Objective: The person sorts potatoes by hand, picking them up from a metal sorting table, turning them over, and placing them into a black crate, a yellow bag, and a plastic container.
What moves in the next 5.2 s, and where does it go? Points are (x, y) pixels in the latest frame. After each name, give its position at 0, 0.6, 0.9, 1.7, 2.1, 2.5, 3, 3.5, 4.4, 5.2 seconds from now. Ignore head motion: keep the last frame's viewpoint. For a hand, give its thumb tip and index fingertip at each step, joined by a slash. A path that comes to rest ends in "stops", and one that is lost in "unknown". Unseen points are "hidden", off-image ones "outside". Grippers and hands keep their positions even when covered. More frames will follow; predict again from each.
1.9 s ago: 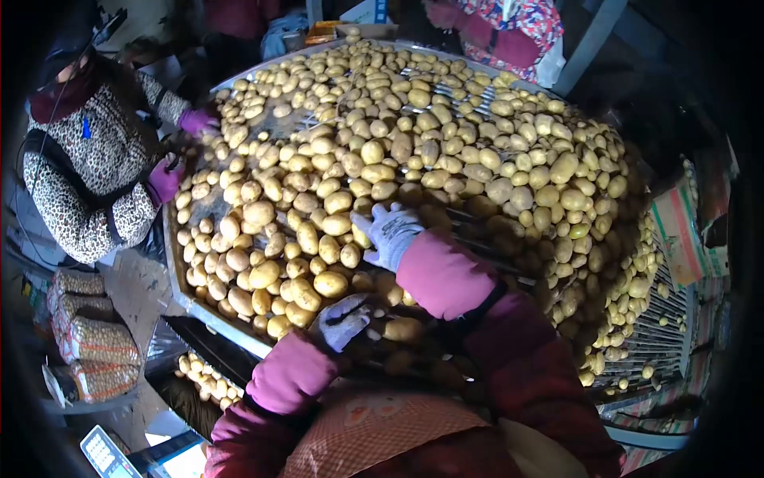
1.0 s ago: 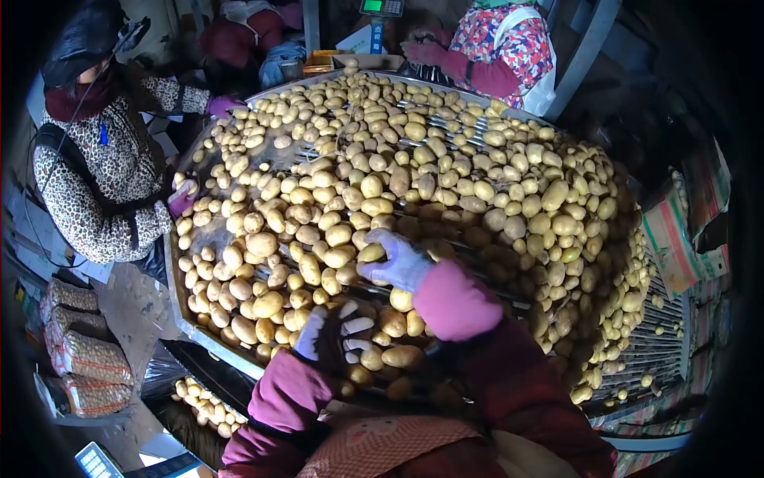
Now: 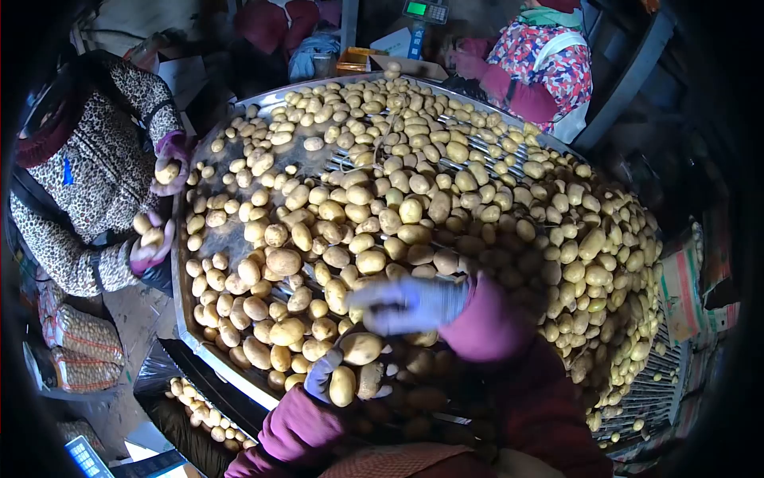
handful of yellow potatoes: (356, 368) (369, 377) (374, 380) (381, 380) (394, 374) (387, 376) (387, 377) (390, 383) (379, 381) outside
pair of oblong potatoes: hidden hidden hidden hidden hidden hidden hidden (488, 234) (456, 351) (418, 378)
left hand: (344, 357)/(384, 345) (351, 366)/(367, 352) (353, 361)/(381, 349) (371, 376)/(391, 368) (391, 369)/(414, 374) (378, 371)/(408, 373) (387, 370)/(411, 371) (385, 373)/(411, 374) (365, 363)/(397, 358) (212, 476)/(236, 453)
right hand: (372, 311)/(354, 291) (381, 204)/(392, 190) (380, 208)/(391, 198) (503, 231)/(515, 208) (452, 218)/(462, 203) (420, 218)/(418, 199) (424, 223)/(439, 215) (484, 225)/(476, 218) (451, 354)/(444, 326) (426, 377)/(399, 345)

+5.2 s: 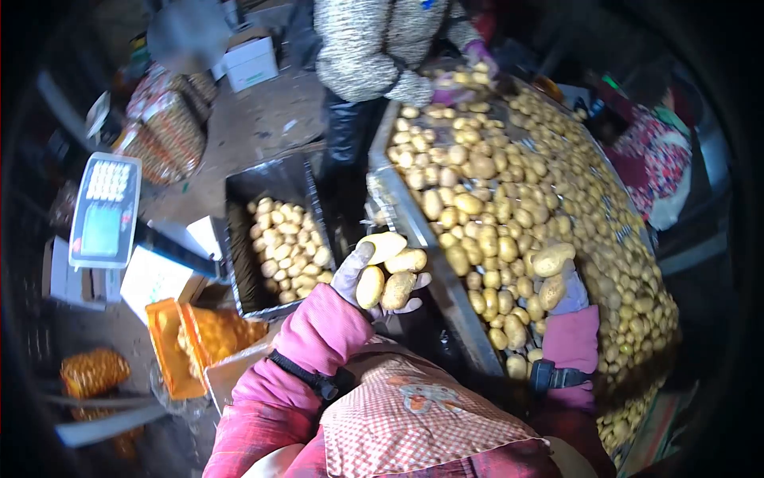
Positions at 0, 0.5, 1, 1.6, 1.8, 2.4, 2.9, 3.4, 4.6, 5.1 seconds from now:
handful of yellow potatoes: (388, 268) (257, 351) hidden hidden hidden hidden hidden hidden hidden hidden
pair of oblong potatoes: (552, 272) (341, 343) (337, 350) (246, 379) (190, 374) hidden hidden hidden hidden hidden
large round potato: hidden hidden hidden hidden hidden hidden hidden hidden (499, 290) (498, 316)
left hand: (366, 244)/(403, 242) (240, 349)/(259, 323) (239, 381)/(235, 373) (218, 360)/(240, 356) (176, 379)/(190, 368) (337, 300)/(338, 280) (471, 316)/(484, 289) (483, 297)/(491, 279) (503, 298)/(510, 285) (495, 328)/(514, 313)
right hand: (568, 264)/(547, 249) (344, 335)/(329, 311) (333, 340)/(322, 324) (355, 316)/(346, 294) (405, 306)/(395, 282) (544, 335)/(562, 313) (539, 276)/(543, 257) (527, 264)/(538, 242) (587, 353)/(594, 352) (564, 278)/(572, 270)

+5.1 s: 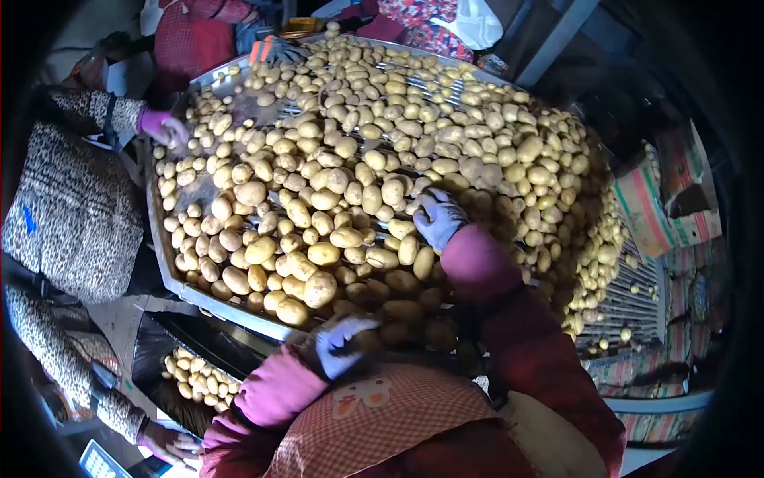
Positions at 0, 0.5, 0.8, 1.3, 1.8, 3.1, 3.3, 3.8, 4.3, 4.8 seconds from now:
large round potato: (362, 339) (376, 339) (363, 339) (369, 331) hidden hidden hidden hidden hidden (384, 331)
left hand: (370, 351)/(376, 323) (367, 327)/(382, 316) (370, 331)/(379, 317) (395, 329)/(397, 313) unknown
right hand: (415, 213)/(419, 195) (413, 193)/(417, 187) (492, 172)/(500, 161) (427, 146)/(441, 125) (425, 124)/(432, 114) (389, 151)/(398, 139) (391, 145)/(402, 136) (394, 143)/(406, 139) (387, 159)/(395, 157) (400, 230)/(392, 223)

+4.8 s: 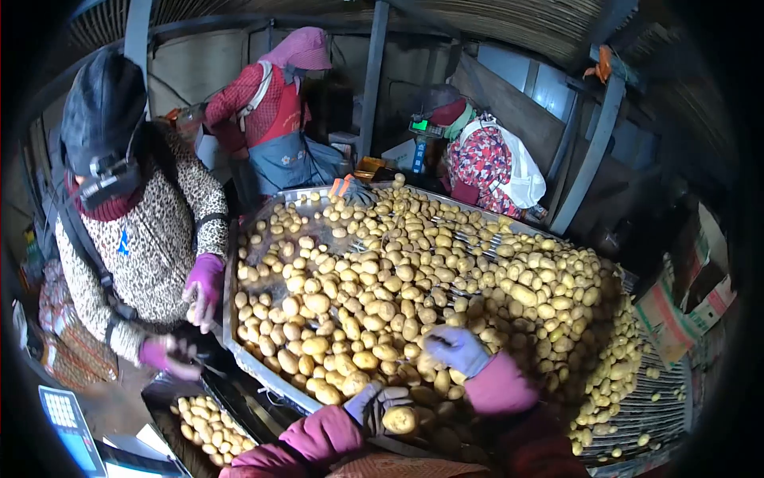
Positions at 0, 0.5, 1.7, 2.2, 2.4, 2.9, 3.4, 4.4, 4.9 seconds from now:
large round potato: (400, 419) (348, 439) (319, 466) outside outside hidden hidden hidden hidden
oblong yellow potato: (432, 356) (319, 425) hidden hidden hidden hidden hidden hidden hidden
pair of large potatoes: hidden hidden hidden hidden hidden hidden hidden (317, 412) (262, 473)
left hand: (374, 384)/(406, 394) (296, 414)/(333, 407) outside outside outside outside (342, 421)/(335, 399) (277, 408)/(308, 390) (229, 470)/(251, 455)
right hand: (425, 346)/(421, 341) (344, 407)/(339, 392) (326, 468)/(314, 448) (320, 463)/(303, 450) (340, 439)/(326, 428) (347, 442)/(336, 433) (463, 349)/(464, 338) (346, 402)/(336, 391) (353, 431)/(342, 421)

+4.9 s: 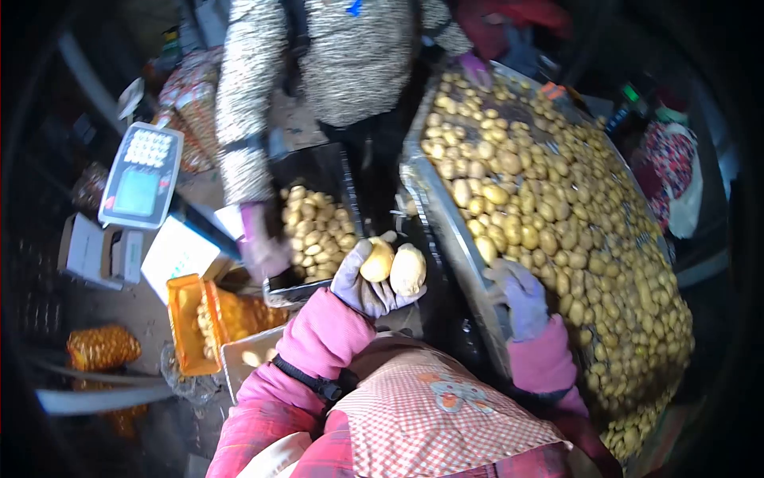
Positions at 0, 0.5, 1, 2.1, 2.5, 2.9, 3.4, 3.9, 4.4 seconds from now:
pair of large potatoes: (393, 265) (245, 366) hidden hidden hidden hidden hidden hidden hidden
large pale potato: hidden hidden hidden hidden (516, 159) (515, 145) (525, 140) (504, 156) (386, 213)
left hand: (356, 243)/(395, 240) (223, 354)/(230, 351) (189, 301)/(178, 299) (513, 294)/(528, 266) (528, 189)/(525, 171) (530, 173)/(519, 155) (521, 127)/(530, 137) (481, 128)/(519, 148) (375, 167)/(420, 183)
right hand: (505, 278)/(498, 264) (504, 285)/(495, 274) (484, 304)/(479, 290) (574, 298)/(591, 297) (556, 258)/(575, 256) (550, 225)/(561, 226) (557, 264)/(573, 248) (555, 284)/(567, 271) (555, 284)/(565, 273)

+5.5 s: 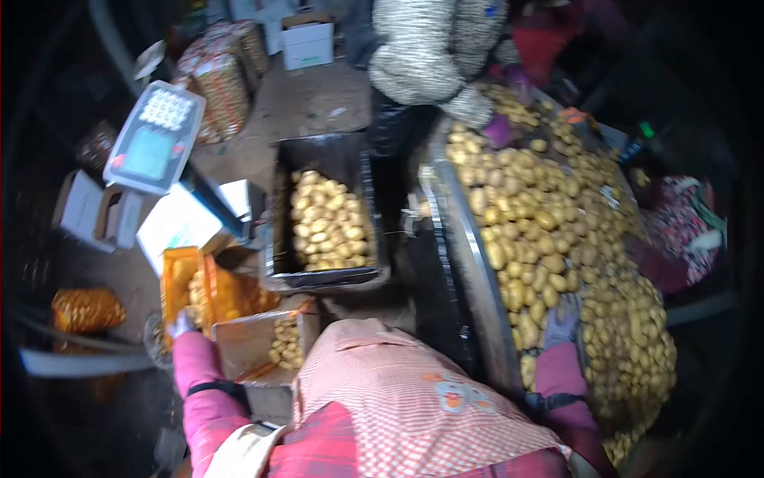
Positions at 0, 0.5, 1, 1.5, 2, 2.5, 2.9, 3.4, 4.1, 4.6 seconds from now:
handful of oval potatoes: hidden hidden hidden hidden hidden (543, 206) (559, 199) (552, 234) (536, 204) (537, 208)
left hand: (184, 307)/(180, 311) (430, 282)/(436, 247) (496, 273)/(517, 242) (490, 202)/(506, 184) (513, 240)/(514, 226) (519, 225)/(515, 215) (557, 188)/(553, 197) (549, 221)/(557, 238) (524, 184)/(541, 198) (529, 185)/(541, 197)
right hand: (554, 309)/(562, 299) (517, 364)/(547, 332) (522, 297)/(548, 265) (524, 231)/(525, 207) (566, 208)/(572, 197) (540, 207)/(542, 196) (577, 199)/(574, 183) (565, 260)/(571, 243) (560, 210)/(558, 204) (559, 199)/(556, 187)

